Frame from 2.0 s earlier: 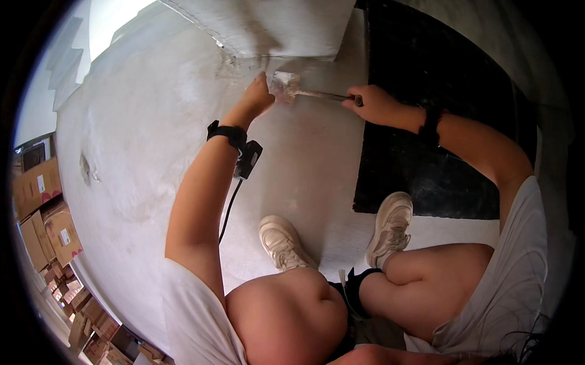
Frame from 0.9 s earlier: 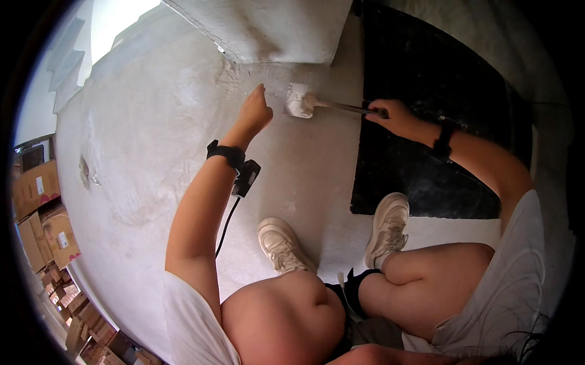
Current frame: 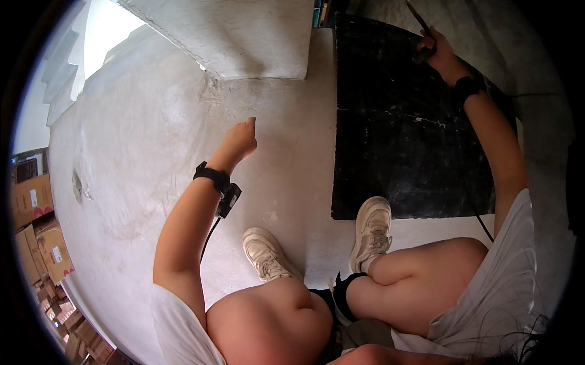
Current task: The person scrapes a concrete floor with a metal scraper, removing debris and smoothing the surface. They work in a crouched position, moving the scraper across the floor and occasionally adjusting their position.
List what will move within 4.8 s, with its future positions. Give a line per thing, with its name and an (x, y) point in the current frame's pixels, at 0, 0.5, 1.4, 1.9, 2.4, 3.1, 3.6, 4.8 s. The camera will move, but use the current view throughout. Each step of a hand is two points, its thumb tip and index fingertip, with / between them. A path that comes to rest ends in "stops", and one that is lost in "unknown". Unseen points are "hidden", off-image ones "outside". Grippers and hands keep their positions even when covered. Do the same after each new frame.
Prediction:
long-handled metal scraper: (420, 19) (417, 34) (465, 156) (459, 201) (458, 210) (418, 211) (416, 197) (436, 222)
left hand: (247, 136)/(251, 119) (247, 137)/(252, 131) (354, 162)/(362, 156) (339, 165)/(354, 159) (325, 162)/(339, 157) (321, 175)/(345, 164) (376, 183)/(383, 182) (440, 235)/(439, 235)
right hand: (431, 27)/(419, 30) (426, 35)/(419, 43) (485, 171)/(480, 183) (477, 217)/(478, 222) (477, 208)/(481, 207) (437, 226)/(439, 224) (428, 215)/(432, 210) (447, 241)/(450, 238)

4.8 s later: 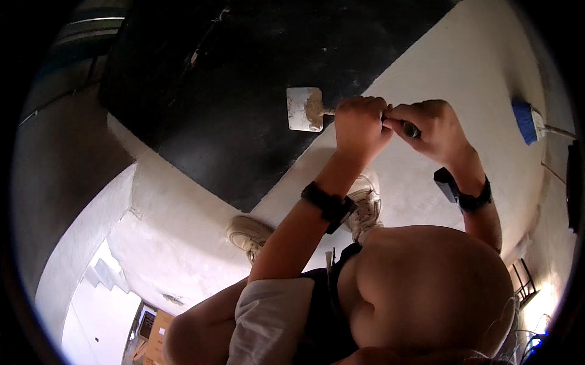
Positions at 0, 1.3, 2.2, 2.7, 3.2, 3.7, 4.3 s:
long-handled metal scraper: (349, 113) (315, 111) (274, 130) (338, 117) (273, 107) (279, 102) (274, 84)
left hand: (386, 114)/(380, 119) (359, 106)/(354, 106) (316, 115)/(308, 117) (383, 122)/(373, 118) (316, 109)/(309, 107) (319, 104)/(315, 104) (309, 89)/(298, 64)
right hand: (391, 126)/(392, 117) (361, 113)/(361, 104) (319, 129)/(315, 114) (385, 131)/(382, 116) (314, 121)/(313, 106) (322, 119)/(320, 104) (313, 100)/(315, 91)

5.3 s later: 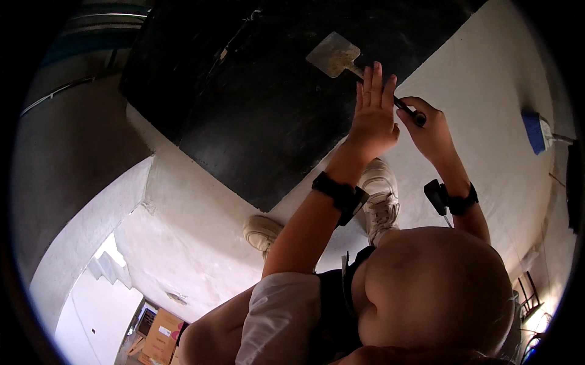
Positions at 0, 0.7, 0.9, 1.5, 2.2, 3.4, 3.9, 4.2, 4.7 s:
long-handled metal scraper: (367, 78) (289, 89) (302, 97) (286, 123) (272, 202) (253, 233) (262, 223) (270, 219) (276, 218)
left hand: (391, 121)/(389, 77) (327, 104)/(314, 90) (349, 108)/(328, 91) (260, 147)/(262, 123) (211, 319)/(207, 311) (277, 233)/(258, 220) (278, 225)/(261, 218) (277, 215)/(260, 209) (281, 205)/(274, 203)
right hand: (400, 113)/(402, 103) (325, 115)/(325, 98) (341, 122)/(340, 106) (328, 136)/(323, 121) (302, 197)/(286, 193) (270, 236)/(258, 234) (275, 240)/(261, 236) (293, 230)/(275, 226) (297, 242)/(285, 235)

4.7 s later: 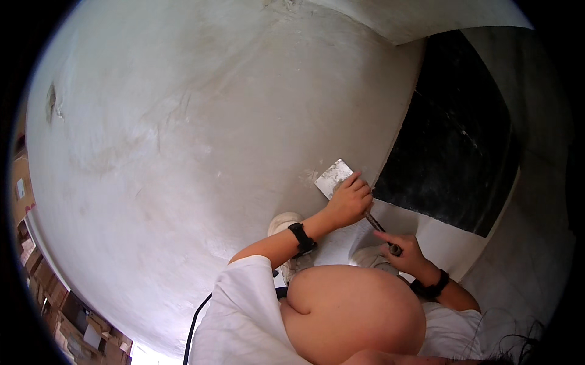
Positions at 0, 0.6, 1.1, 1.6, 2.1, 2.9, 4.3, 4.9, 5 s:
long-handled metal scraper: (360, 209) (360, 209) (355, 201) (356, 195) (359, 211) (344, 201) (376, 205) (366, 217) (365, 216)
left hand: (369, 205)/(369, 199) (364, 208)/(363, 203) (357, 202)/(356, 195) (357, 197)/(356, 191) (364, 214)/(362, 210) (343, 205)/(344, 199) (375, 213)/(369, 206) (365, 222)/(361, 216) (363, 220)/(359, 215)
right hand: (382, 248)/(377, 235) (378, 250)/(383, 249) (376, 242)/(381, 240) (376, 241)/(385, 239) (383, 254)/(395, 251) (367, 243)/(381, 242) (417, 220)/(406, 211) (393, 255)/(385, 236) (393, 249)/(384, 230)

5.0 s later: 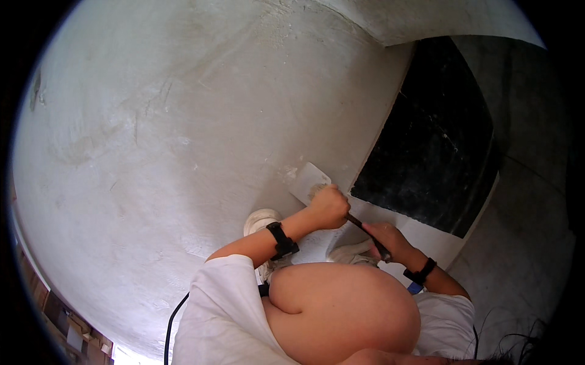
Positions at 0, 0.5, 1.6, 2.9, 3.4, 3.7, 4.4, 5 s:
long-handled metal scraper: (344, 214) (342, 212) (332, 197) (335, 209) (330, 205) (335, 223) (334, 222) (334, 213)
left hand: (341, 218)/(337, 212) (340, 217)/(336, 211) (329, 204)/(325, 196) (330, 213)/(326, 207) (325, 209)/(320, 202) (332, 227)/(326, 221) (331, 226)/(325, 221) (330, 216)/(324, 212)
right hand: (373, 246)/(364, 227) (372, 242)/(363, 222) (364, 232)/(357, 210) (366, 243)/(357, 221) (361, 239)/(353, 215) (364, 252)/(355, 231) (364, 250)/(354, 231) (369, 237)/(357, 221)

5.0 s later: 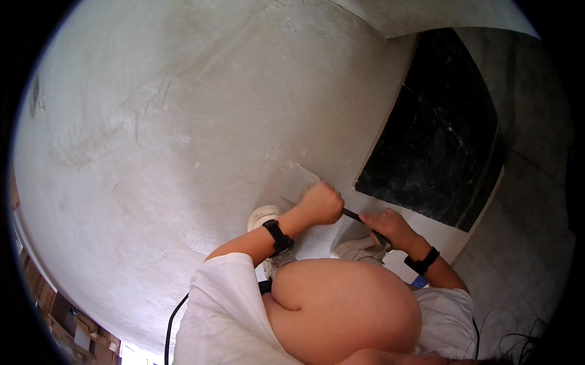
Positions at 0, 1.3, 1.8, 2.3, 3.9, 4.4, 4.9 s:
long-handled metal scraper: (339, 209) (339, 209) (332, 197) (337, 205) (340, 202) (341, 213) (341, 205)
left hand: (335, 212)/(329, 208) (336, 211)/(330, 208) (328, 200)/(322, 196) (333, 208)/(327, 203) (335, 204)/(329, 199) (336, 216)/(331, 212) (336, 207)/(329, 202)
right hand: (375, 233)/(362, 217) (371, 236)/(360, 218) (371, 221)/(357, 204) (371, 230)/(361, 213) (375, 226)/(363, 209) (371, 244)/(361, 223) (375, 229)/(362, 212)

